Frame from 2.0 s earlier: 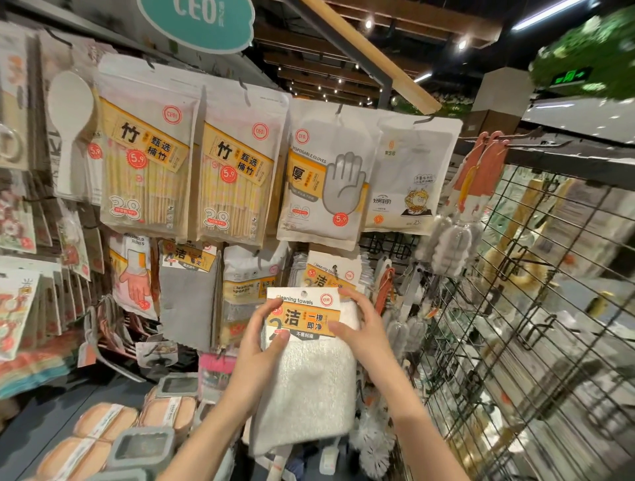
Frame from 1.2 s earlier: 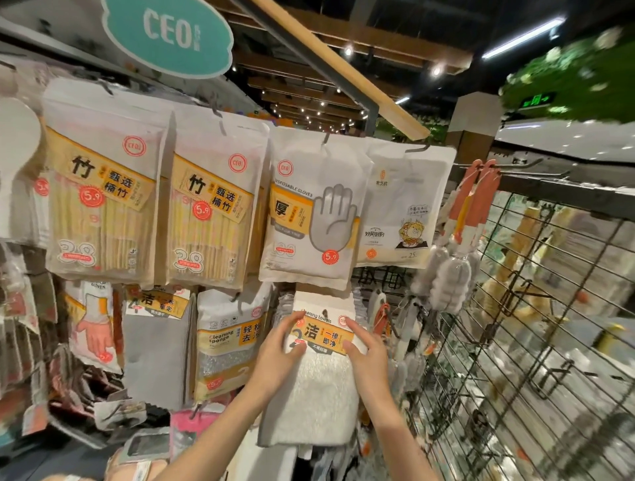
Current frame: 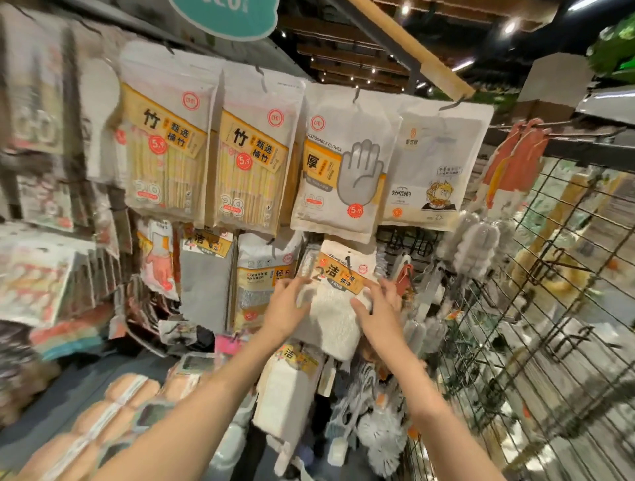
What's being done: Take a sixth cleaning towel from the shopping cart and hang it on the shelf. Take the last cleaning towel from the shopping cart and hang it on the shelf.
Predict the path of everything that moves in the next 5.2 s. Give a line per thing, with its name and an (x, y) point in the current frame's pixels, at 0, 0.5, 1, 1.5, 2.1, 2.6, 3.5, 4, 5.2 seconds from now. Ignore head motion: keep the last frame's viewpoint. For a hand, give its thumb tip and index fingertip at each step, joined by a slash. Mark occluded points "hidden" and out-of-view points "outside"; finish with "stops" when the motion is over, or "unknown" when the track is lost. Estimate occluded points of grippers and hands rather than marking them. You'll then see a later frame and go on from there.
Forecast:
left hand: (309, 300)/(310, 278) (17, 454)/(15, 398) unknown
right hand: (352, 297)/(361, 279) (64, 410)/(76, 366) unknown

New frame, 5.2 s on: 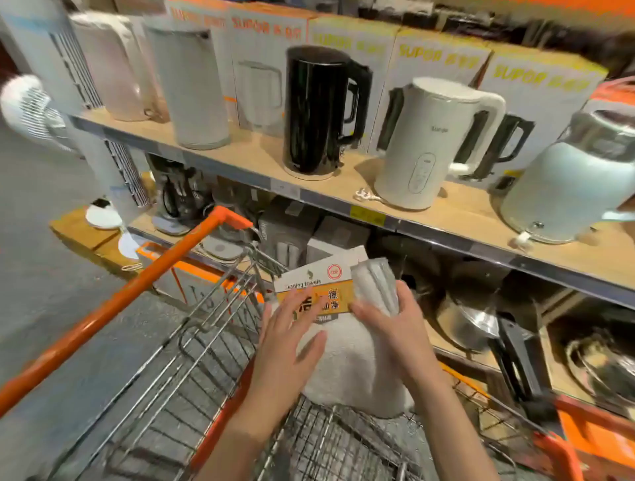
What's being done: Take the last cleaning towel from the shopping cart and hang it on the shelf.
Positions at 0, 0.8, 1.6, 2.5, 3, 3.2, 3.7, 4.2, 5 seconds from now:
white cleaning towel pack with yellow label: (342, 342) (152, 345) hidden hidden hidden hidden hidden hidden hidden
left hand: (325, 329)/(326, 288) (180, 296)/(176, 233) unknown
right hand: (347, 308)/(364, 287) (210, 308)/(297, 280) unknown

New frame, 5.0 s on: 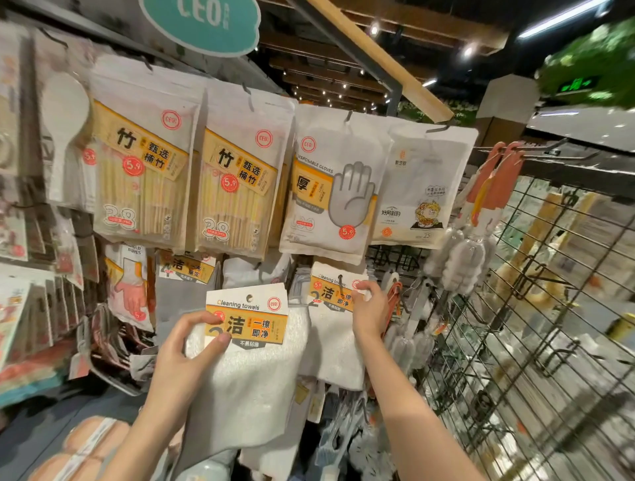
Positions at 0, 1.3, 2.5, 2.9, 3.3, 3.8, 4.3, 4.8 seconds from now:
white cleaning towel pack with yellow label: (334, 325) (348, 289) hidden hidden hidden hidden hidden hidden
white cleaning towel pack with yellow label: (243, 375) (334, 398) (330, 332) (334, 330) (337, 282) (337, 282) hidden hidden
white cleaning towel pack with yellow label: hidden (277, 369) (239, 378) (262, 381) (305, 388) (330, 345) (334, 338) (331, 339)
left hand: (229, 337)/(225, 326) (283, 339)/(281, 333) (215, 344)/(211, 328) (242, 343)/(239, 326) (289, 346)/(289, 324) (317, 322)/(321, 290) (313, 319)/(327, 282) (330, 320)/(336, 276)
right hand: (355, 290)/(354, 285) (352, 346)/(366, 316) (358, 302)/(360, 279) (357, 301)/(358, 289) (328, 338)/(342, 307) (358, 307)/(369, 285) (352, 305)/(359, 284) (344, 317)/(362, 273)

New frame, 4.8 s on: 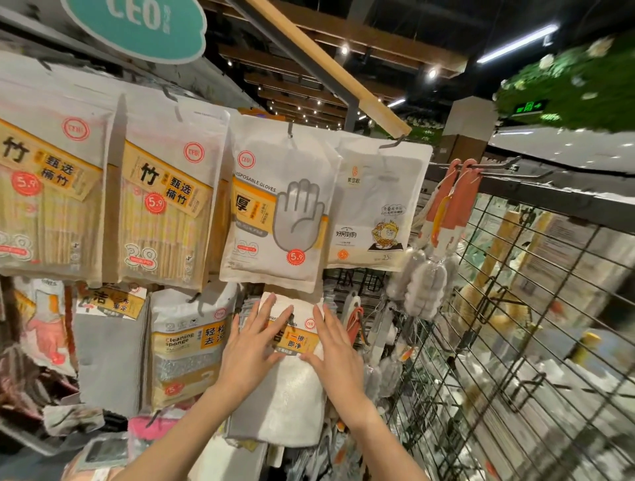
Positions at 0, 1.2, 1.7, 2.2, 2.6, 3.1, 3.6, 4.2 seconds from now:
white cleaning towel pack with yellow label: (284, 377) (284, 350) (285, 352) (284, 334) stops
white four-piece cleaning cloth pack: (230, 459) (230, 459) (230, 459) (235, 460) (229, 461) (228, 446) (236, 445) (229, 442)
left hand: (283, 355)/(288, 304) (284, 318)/(285, 293) (286, 329)/(284, 287) (261, 435)/(249, 377) (239, 471)/(231, 410) (238, 458)/(232, 400) (243, 449)/(240, 401) (238, 480)/(239, 413)
right hand: (298, 352)/(317, 301) (303, 316)/(318, 280) (302, 322)/(318, 281) (263, 428)/(286, 377) (240, 464)/(258, 403) (237, 452)/(259, 395) (245, 442)/(259, 403) (243, 455)/(262, 396)

